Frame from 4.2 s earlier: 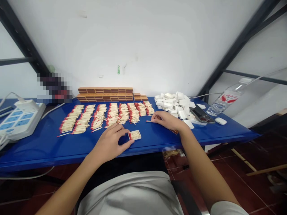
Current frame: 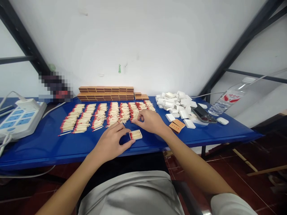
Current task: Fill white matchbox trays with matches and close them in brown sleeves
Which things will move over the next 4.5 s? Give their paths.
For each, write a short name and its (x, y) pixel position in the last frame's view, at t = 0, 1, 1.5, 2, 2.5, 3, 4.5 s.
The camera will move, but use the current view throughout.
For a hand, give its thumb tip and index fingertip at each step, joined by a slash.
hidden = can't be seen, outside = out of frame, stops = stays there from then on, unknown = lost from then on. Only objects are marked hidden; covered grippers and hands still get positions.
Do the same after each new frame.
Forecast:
red-tipped match: (135, 122) (136, 124) (136, 124) (136, 125) (137, 132) (137, 134) hidden
right hand: (133, 121)/(141, 123) (138, 125)/(140, 126) (138, 124)/(140, 125) (139, 124)/(141, 125) (139, 132)/(143, 134) (139, 133)/(141, 135) (172, 131)/(178, 129)

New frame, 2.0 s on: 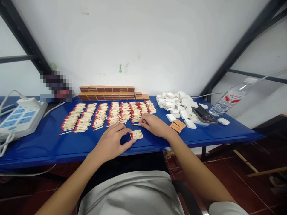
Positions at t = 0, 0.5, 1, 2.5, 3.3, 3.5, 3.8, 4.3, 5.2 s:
brown matchbox sleeve: (176, 127) (176, 127) (176, 127) (175, 128) (151, 129) (150, 129) (148, 134) (148, 131) (149, 130)
red-tipped match: (137, 124) (138, 132) (137, 133) hidden hidden hidden hidden hidden hidden
left hand: (134, 139)/(132, 134) (135, 139)/(133, 134) (134, 139)/(133, 134) (135, 140)/(132, 134) (135, 140)/(133, 134) (134, 139)/(132, 134) (134, 138)/(132, 134) (134, 137)/(134, 131) (133, 136)/(134, 128)
right hand: (139, 123)/(142, 125) (140, 131)/(143, 134) (139, 133)/(142, 135) (173, 131)/(178, 129) (157, 133)/(151, 123) (151, 133)/(150, 123) (150, 138)/(148, 129) (150, 136)/(150, 125) (151, 136)/(150, 125)

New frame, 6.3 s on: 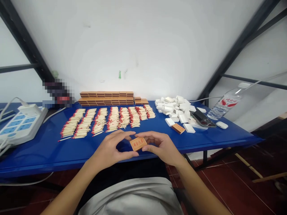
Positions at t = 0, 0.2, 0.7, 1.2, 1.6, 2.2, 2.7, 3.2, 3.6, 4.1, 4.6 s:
brown matchbox sleeve: (138, 143) (142, 122) (144, 99) stops
white matchbox tray: hidden hidden hidden hidden hidden (171, 113) (134, 141) stops
red-tipped match: hidden hidden hidden hidden hidden hidden hidden hidden (152, 120) (144, 127) (135, 144)
left hand: (135, 154)/(135, 132) (132, 142)/(131, 125) (131, 142)/(133, 129) (132, 143)/(135, 134) (132, 143)/(134, 136) (132, 143)/(133, 139) (135, 146)/(133, 134) (134, 145)/(131, 136) (134, 145)/(131, 137) (133, 144)/(131, 138) (133, 143)/(131, 139)
right hand: (140, 150)/(136, 137) (143, 126)/(141, 116) (145, 99)/(146, 96) (145, 100)/(144, 98) (146, 95)/(146, 94) (167, 111)/(169, 112) (141, 134)/(141, 133) (154, 119)/(155, 120) (155, 119)/(156, 122) (147, 126)/(149, 128) (138, 140)/(139, 144)

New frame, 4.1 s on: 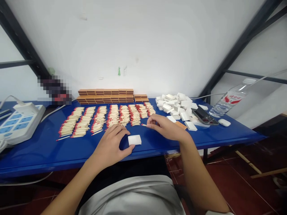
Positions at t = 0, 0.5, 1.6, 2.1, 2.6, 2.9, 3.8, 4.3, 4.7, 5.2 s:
red-tipped match: (145, 125) (135, 143) hidden hidden hidden hidden hidden hidden hidden hidden
red-tipped match: hidden hidden (152, 117) (151, 119) (148, 122) (136, 137) hidden hidden hidden hidden
red-tipped match: hidden hidden hidden hidden hidden hidden (146, 118) (145, 127) (136, 140) hidden
right hand: (147, 124)/(149, 127) (138, 139)/(140, 143) (155, 119)/(153, 119) (154, 119)/(153, 119) (151, 121)/(151, 125) (140, 134)/(140, 138) (147, 118)/(149, 119) (149, 125)/(151, 129) (140, 136)/(139, 140) (155, 116)/(155, 117)

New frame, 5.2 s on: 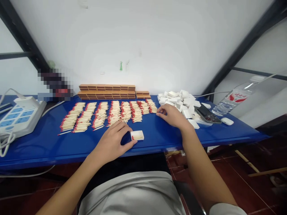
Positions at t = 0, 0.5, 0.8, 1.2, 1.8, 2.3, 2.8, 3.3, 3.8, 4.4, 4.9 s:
red-tipped match: hidden hidden (156, 114) (155, 114) (154, 116) (146, 124) (138, 135) hidden hidden hidden hidden
red-tipped match: hidden hidden hidden hidden hidden hidden (155, 115) (155, 115) (155, 115) (155, 115) (146, 126)
right hand: (158, 113)/(158, 114) (158, 113)/(159, 114) (158, 113)/(158, 114) (158, 113)/(159, 115) (158, 115)/(159, 118) (151, 122)/(152, 125) (141, 131)/(142, 134) (138, 133)/(140, 136) (157, 116)/(156, 114) (157, 115)/(157, 116) (149, 124)/(151, 127)

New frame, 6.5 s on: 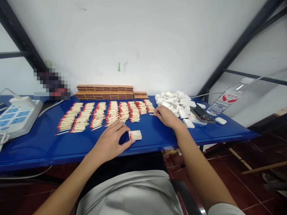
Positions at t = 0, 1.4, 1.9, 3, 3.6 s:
red-tipped match: (152, 114) (145, 116) (146, 118) hidden hidden
right hand: (155, 114)/(156, 115) (147, 115)/(147, 117) (147, 118)/(149, 119) (142, 121)/(143, 123) (148, 116)/(148, 117)

